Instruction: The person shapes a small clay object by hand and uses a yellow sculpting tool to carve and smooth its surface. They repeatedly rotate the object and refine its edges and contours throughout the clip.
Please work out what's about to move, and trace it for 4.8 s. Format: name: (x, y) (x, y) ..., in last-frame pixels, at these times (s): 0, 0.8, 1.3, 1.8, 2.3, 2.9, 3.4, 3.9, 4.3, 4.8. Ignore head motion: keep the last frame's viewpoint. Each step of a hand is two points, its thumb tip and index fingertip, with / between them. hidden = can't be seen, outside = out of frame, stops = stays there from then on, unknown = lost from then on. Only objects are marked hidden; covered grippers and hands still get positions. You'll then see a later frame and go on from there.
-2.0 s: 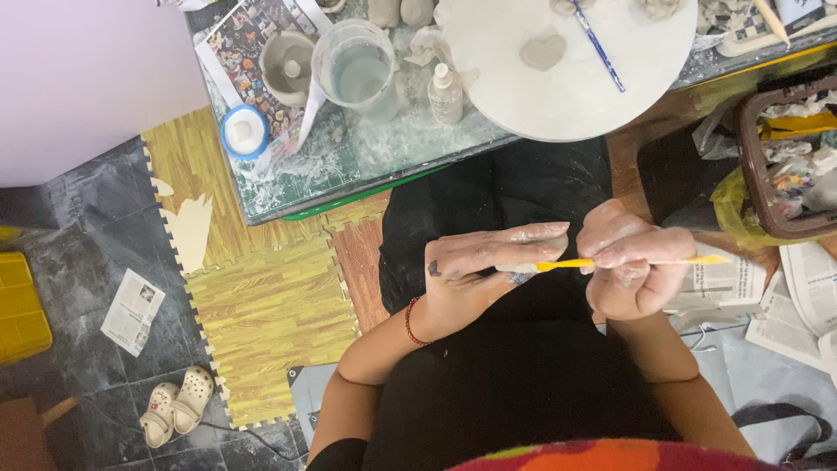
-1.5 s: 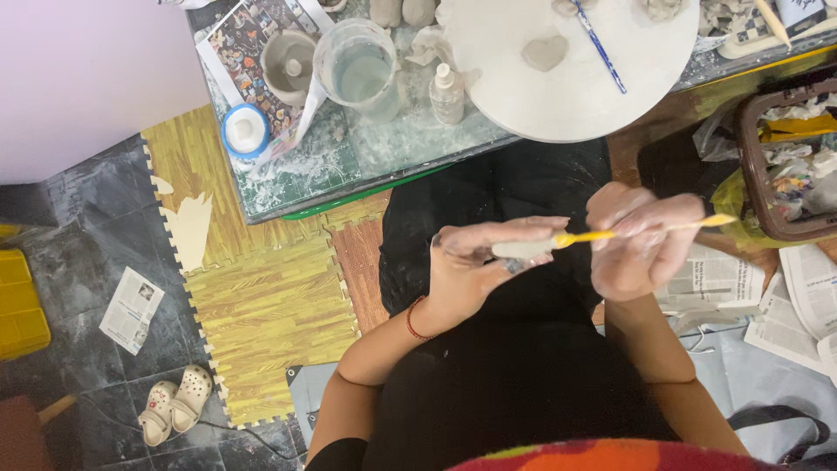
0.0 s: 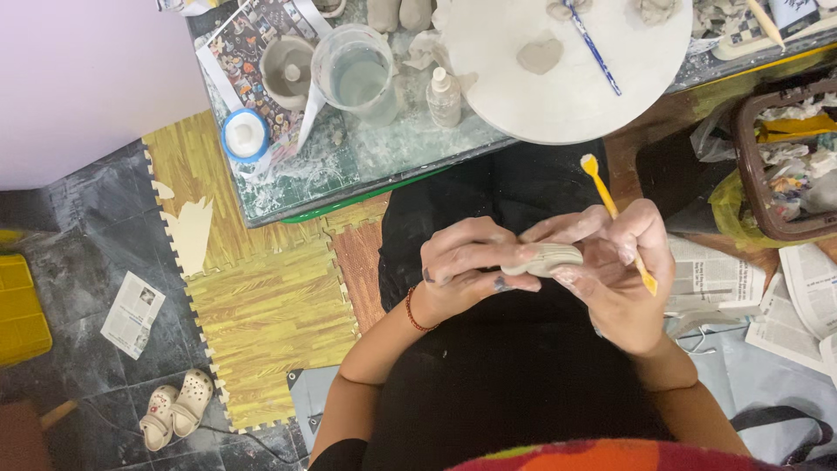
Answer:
small gray clay piece: (541, 259) (534, 267) (523, 251) (528, 225) (515, 233) (514, 232) (516, 241) (526, 259) (531, 258) (538, 265)
yellow sculpting tool: (619, 222) (593, 225) (684, 198) (631, 263) (616, 264) (608, 241) (613, 241) (627, 243) (612, 247) (632, 219)
left hand: (534, 287)/(526, 253) (509, 301)/(510, 273) (522, 266)/(526, 234) (533, 247)/(532, 188) (527, 251)/(521, 211) (528, 251)/(520, 211) (522, 251)/(521, 227) (529, 259)/(525, 252) (531, 265)/(525, 261) (528, 264)/(527, 251)
right hand: (558, 266)/(614, 247) (555, 268)/(595, 251) (680, 277)/(636, 221) (613, 268)/(642, 246) (601, 264)/(634, 249) (596, 249)/(616, 230) (603, 234)/(619, 224) (630, 254)/(617, 241) (604, 255)/(594, 242) (616, 230)/(603, 231)

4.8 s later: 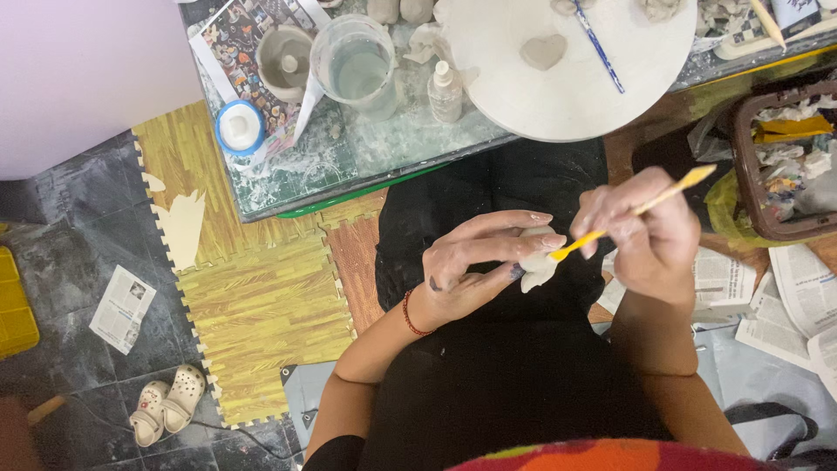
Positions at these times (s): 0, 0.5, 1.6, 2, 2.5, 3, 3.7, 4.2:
small gray clay piece: (538, 260) (536, 262) (527, 257) (527, 257) (524, 241) (525, 246) (520, 268) (510, 263)
yellow sculpting tool: (632, 213) (625, 216) (652, 256) (647, 255) (654, 251) (609, 250) (638, 293) (587, 324)
left hand: (528, 259)/(527, 246) (524, 260)/(525, 233) (533, 265)/(533, 244) (539, 263)/(540, 238) (529, 259)/(526, 231) (528, 260)/(533, 203) (507, 273)/(522, 247) (487, 270)/(530, 230)
right hand: (617, 224)/(603, 226) (624, 211)/(612, 220) (631, 250)/(653, 240) (622, 253)/(647, 241) (646, 245)/(664, 235) (596, 243)/(617, 235) (599, 288)/(628, 282) (554, 304)/(578, 307)

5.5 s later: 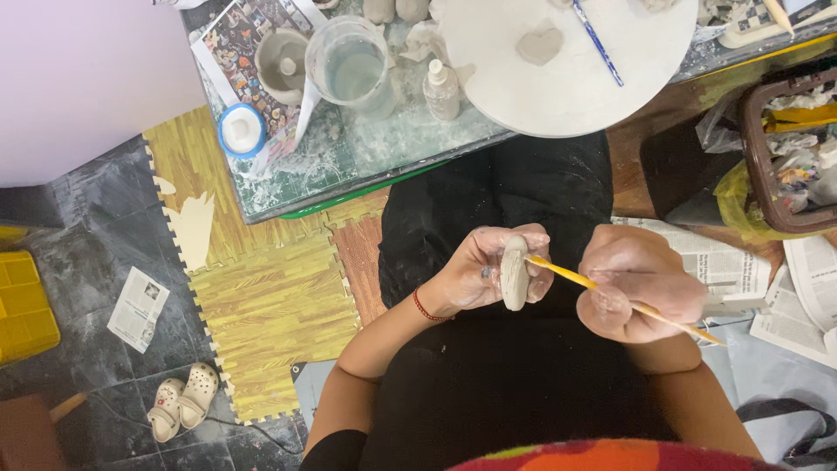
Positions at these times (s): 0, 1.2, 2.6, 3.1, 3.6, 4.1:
small gray clay piece: (514, 272) (517, 269) (523, 257) (526, 258) (525, 256) (530, 260)
yellow sculpting tool: (624, 300) (632, 311) (636, 306) (642, 284) (645, 280) (641, 259)
left hand: (493, 276)/(541, 242) (498, 271)/(524, 257) (504, 262)/(539, 236) (513, 262)/(549, 220) (502, 257)/(547, 223) (513, 264)/(547, 229)
right hand: (594, 304)/(600, 287) (594, 306)/(602, 302) (601, 290)/(606, 293) (604, 269)/(610, 271) (612, 282)/(620, 263) (624, 251)/(642, 235)

